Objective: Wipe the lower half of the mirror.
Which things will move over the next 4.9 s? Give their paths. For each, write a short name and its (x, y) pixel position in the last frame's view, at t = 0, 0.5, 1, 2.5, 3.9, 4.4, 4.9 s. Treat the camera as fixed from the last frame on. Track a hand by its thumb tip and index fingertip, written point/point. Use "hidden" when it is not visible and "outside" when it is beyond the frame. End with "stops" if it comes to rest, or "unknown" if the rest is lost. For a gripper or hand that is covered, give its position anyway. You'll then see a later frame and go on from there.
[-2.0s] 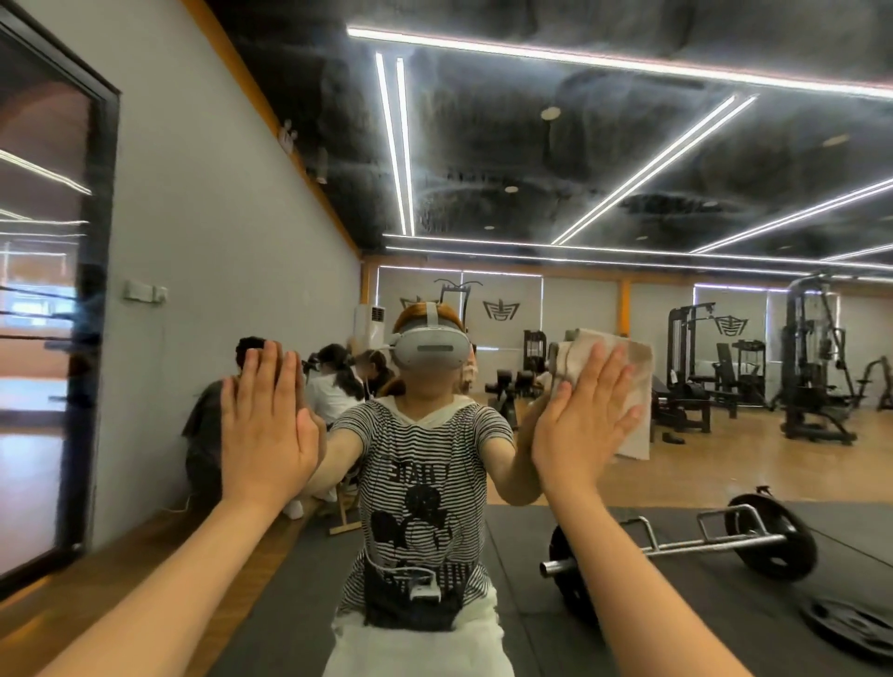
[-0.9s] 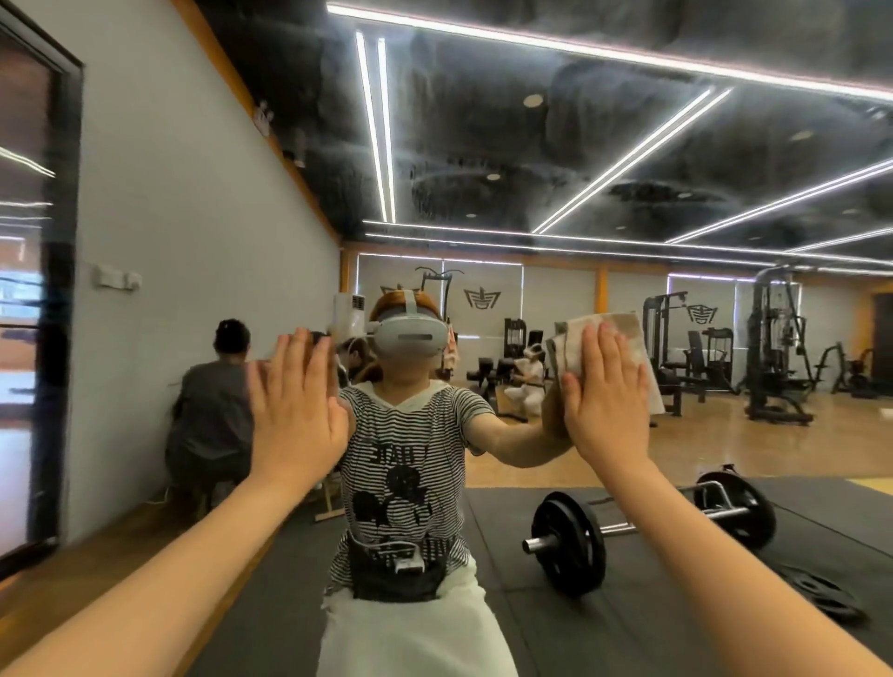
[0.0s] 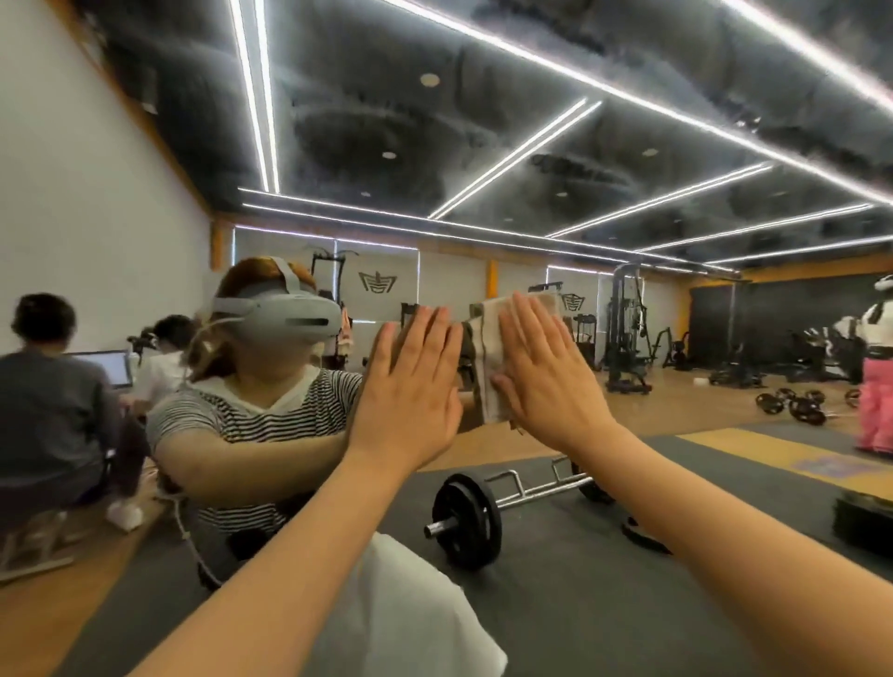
folded beige cleaning cloth: (519, 353) (514, 350) (519, 357) (576, 319) (637, 337) (635, 351) (621, 361)
right hand: (493, 366)/(507, 305) (489, 362)/(500, 301) (499, 369)/(500, 310) (556, 330)/(557, 279) (603, 336)/(624, 291) (601, 366)/(604, 318) (588, 366)/(607, 318)

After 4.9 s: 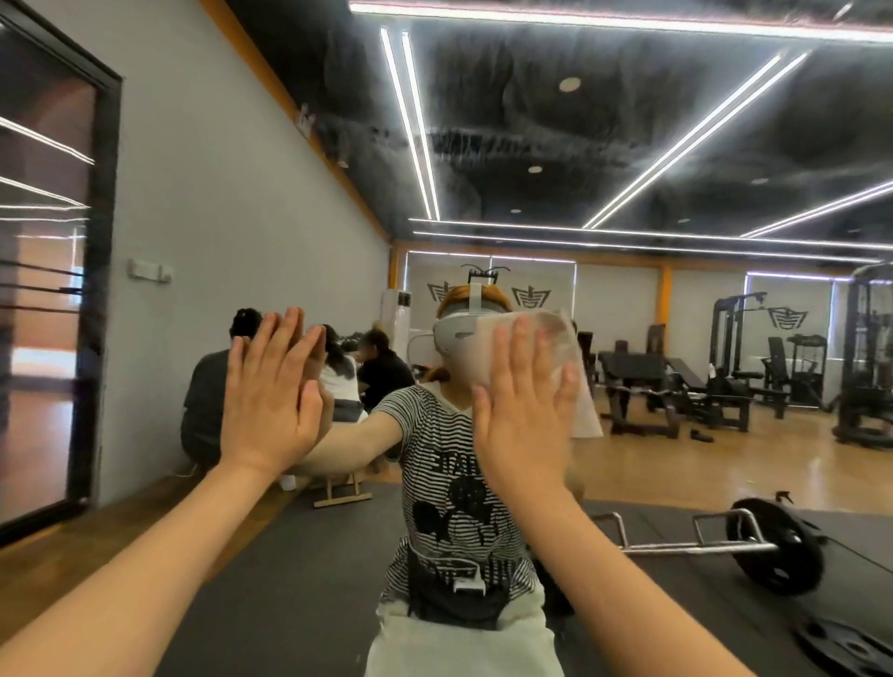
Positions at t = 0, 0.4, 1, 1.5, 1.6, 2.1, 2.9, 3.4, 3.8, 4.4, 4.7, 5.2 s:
folded beige cleaning cloth: (534, 374) (683, 385) (674, 381) (586, 405) (619, 399) (673, 397) (679, 371) (739, 368) (653, 394) (644, 400) stops
left hand: (314, 376)/(310, 320) (314, 381)/(306, 331) (503, 402)/(505, 332) stops
right hand: (486, 377)/(517, 319) (630, 393)/(642, 337) (631, 382)/(643, 321) (542, 414)/(554, 353) (578, 407)/(589, 347) (634, 372)/(689, 334) (648, 350)/(697, 310) (688, 361)/(705, 309) (618, 378)/(655, 328) (601, 402)/(635, 345) (601, 418)/(631, 352) (603, 415)/(621, 347)

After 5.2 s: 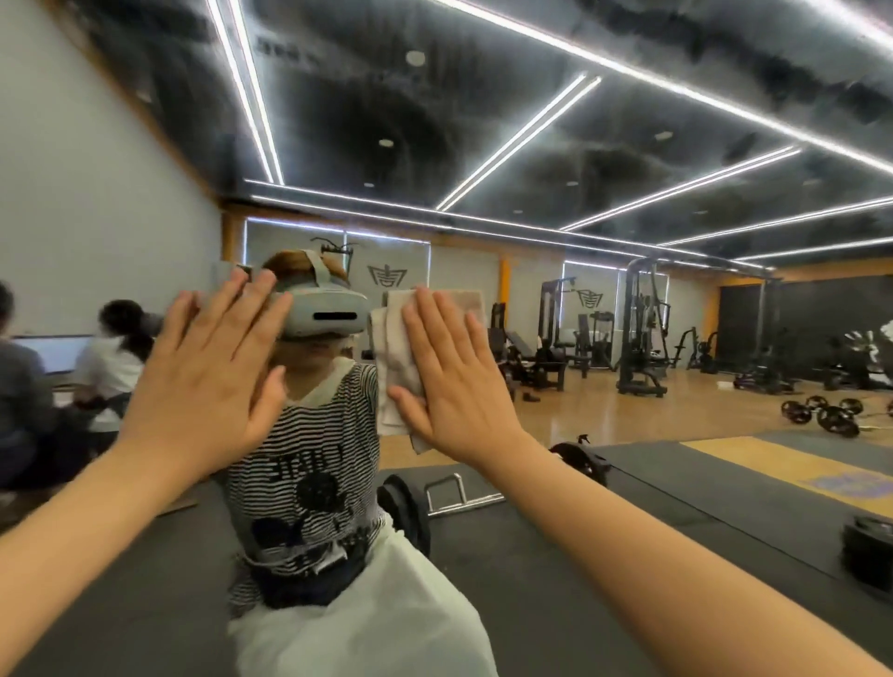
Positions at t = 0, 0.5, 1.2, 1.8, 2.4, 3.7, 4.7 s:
folded beige cleaning cloth: (433, 362) (431, 352) (496, 354) (519, 326) (642, 323) (653, 339) (659, 318)
left hand: (280, 363)/(278, 284) (367, 366)/(334, 293) (370, 364)/(335, 298) (367, 365)/(332, 299) (367, 365)/(331, 304) (607, 367)/(600, 306) (594, 356)/(584, 298)
right hand: (389, 375)/(410, 302) (398, 377)/(398, 305) (480, 368)/(470, 307) (492, 334)/(511, 274) (621, 324)/(641, 282) (631, 351)/(626, 298) (644, 322)/(634, 279)

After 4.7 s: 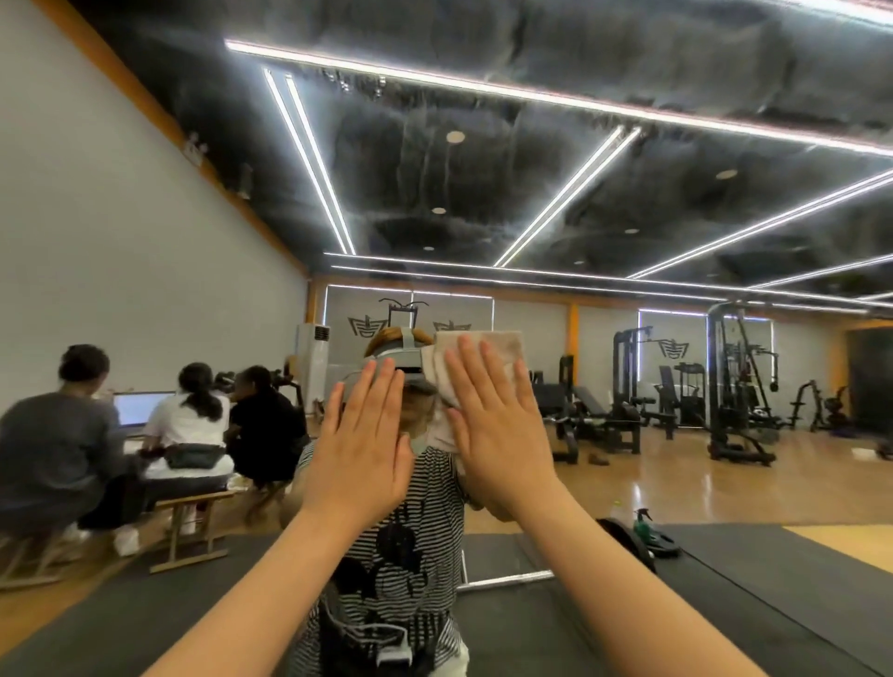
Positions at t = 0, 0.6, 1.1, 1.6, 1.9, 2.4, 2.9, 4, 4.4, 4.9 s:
folded beige cleaning cloth: (479, 389) (526, 415) (618, 419) (472, 394) (572, 409) (598, 416) (603, 415) (597, 414) (789, 413) (583, 374)
left hand: (402, 432)/(390, 368) (404, 435)/(391, 367) (404, 433)/(390, 370) (402, 434)/(390, 367) (404, 434)/(392, 368) (407, 433)/(396, 365) (407, 434)/(395, 370) (522, 416)/(490, 359) (531, 416)/(492, 359) (519, 414)/(494, 355)
right hand: (449, 395)/(454, 345) (496, 416)/(524, 361) (585, 423)/(594, 372) (437, 404)/(443, 347) (546, 419)/(548, 364) (569, 426)/(581, 368) (573, 435)/(585, 373) (582, 436)/(584, 379) (758, 424)/(770, 374) (565, 397)/(558, 342)

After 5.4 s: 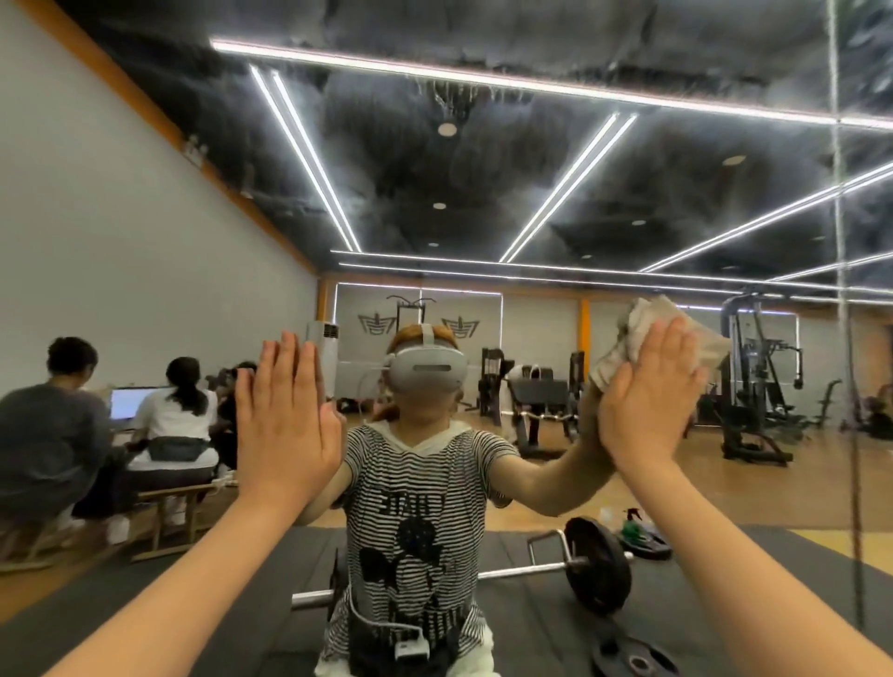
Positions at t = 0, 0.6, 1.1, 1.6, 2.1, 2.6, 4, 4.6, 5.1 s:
folded beige cleaning cloth: (659, 357) (622, 383) (570, 426) (688, 422) (818, 441) (730, 465) (787, 479) (793, 559) (798, 596)
left hand: (326, 400)/(298, 339) (325, 398)/(297, 341) (328, 400)/(297, 343) (460, 475)/(450, 401) (463, 480)/(453, 406) (463, 478)/(452, 406) (459, 479)/(446, 407) (486, 624)/(438, 547) (485, 632)/(443, 559)
right hand: (628, 359)/(662, 321) (590, 402)/(596, 342) (549, 440)/(559, 381) (656, 433)/(669, 377) (789, 441)/(811, 393) (705, 481)/(706, 427) (746, 493)/(769, 432) (743, 560)/(771, 502) (754, 597)/(774, 535)

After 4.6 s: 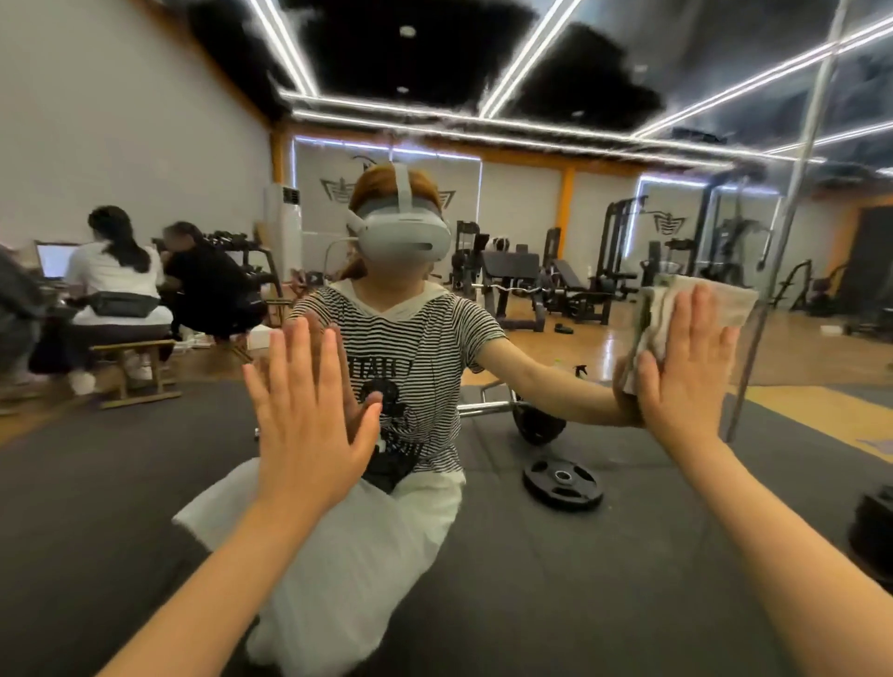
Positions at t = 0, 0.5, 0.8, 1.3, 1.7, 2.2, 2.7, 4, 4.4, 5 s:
folded beige cleaning cloth: (694, 338) (689, 372) (690, 375) (689, 373) (615, 371) (631, 372) (670, 370) (506, 379) (576, 377) (560, 363)
left hand: (373, 394)/(318, 319) (374, 404)/(327, 334) (374, 406)/(331, 334) (372, 405)/(330, 334) (373, 405)/(332, 333) (370, 408)/(331, 337) (371, 409)/(332, 336) (367, 411)/(328, 345) (372, 405)/(326, 346) (363, 413)/(330, 345)
right hand: (646, 342)/(687, 287) (648, 377)/(683, 321) (644, 367)/(686, 320) (655, 358)/(699, 316) (576, 354)/(616, 310) (599, 351)/(643, 312) (636, 361)/(667, 319) (466, 405)/(473, 345) (529, 364)/(581, 326) (519, 360)/(570, 318)

